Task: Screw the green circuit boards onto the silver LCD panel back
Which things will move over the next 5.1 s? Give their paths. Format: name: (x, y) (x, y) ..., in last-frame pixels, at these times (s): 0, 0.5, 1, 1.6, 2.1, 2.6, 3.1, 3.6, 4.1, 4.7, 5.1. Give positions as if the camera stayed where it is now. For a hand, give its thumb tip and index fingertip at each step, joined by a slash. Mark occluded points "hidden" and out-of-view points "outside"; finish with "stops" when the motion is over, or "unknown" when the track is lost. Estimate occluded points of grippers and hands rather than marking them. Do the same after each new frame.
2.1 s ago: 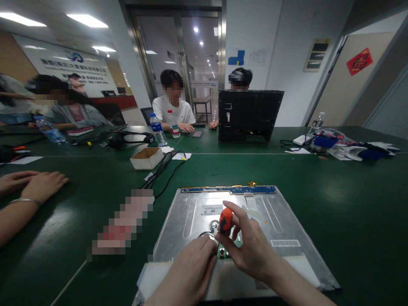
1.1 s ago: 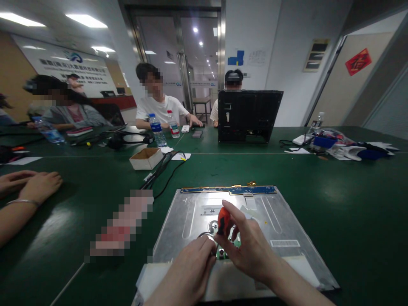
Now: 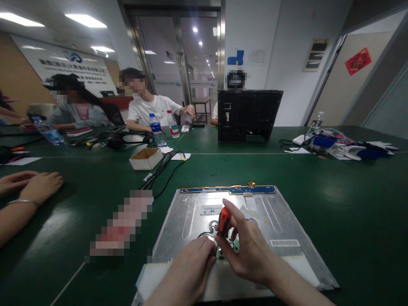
orange and black screwdriver: (223, 226) (223, 228) (227, 224) (277, 203) (280, 198) (270, 181) (273, 186) (271, 188) (270, 188) (269, 192) (268, 194)
left hand: (211, 257)/(219, 258) (212, 258)/(220, 256) (211, 263)/(217, 259) (201, 222)/(206, 219) (210, 212)/(209, 215) (228, 212)/(227, 215) (246, 218)/(251, 222) (253, 227)/(251, 227) (249, 223)/(251, 224) stops
right hand: (220, 238)/(222, 201) (218, 236)/(222, 201) (223, 231)/(232, 197) (267, 206)/(280, 182) (272, 201)/(282, 178) (266, 182)/(271, 166) (268, 186)/(274, 173) (266, 187)/(272, 174) (264, 190)/(272, 172) (260, 197)/(270, 174) (260, 199)/(268, 174)

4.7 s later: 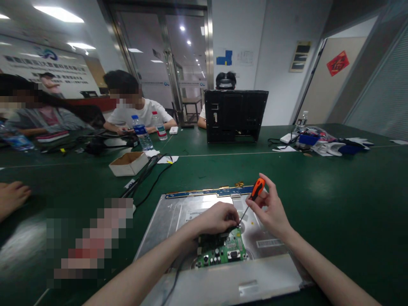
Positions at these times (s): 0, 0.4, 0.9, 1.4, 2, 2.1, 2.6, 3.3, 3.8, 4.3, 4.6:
orange and black screwdriver: (254, 194) (253, 196) (252, 197) (251, 198) (248, 201) stops
right hand: (246, 200)/(256, 175) (245, 202)/(254, 175) (245, 203)/(254, 177) (245, 204)/(253, 178) (246, 207)/(251, 179) (245, 207)/(251, 179) (245, 209)/(249, 179) (245, 209)/(250, 181) (245, 207)/(253, 181) stops

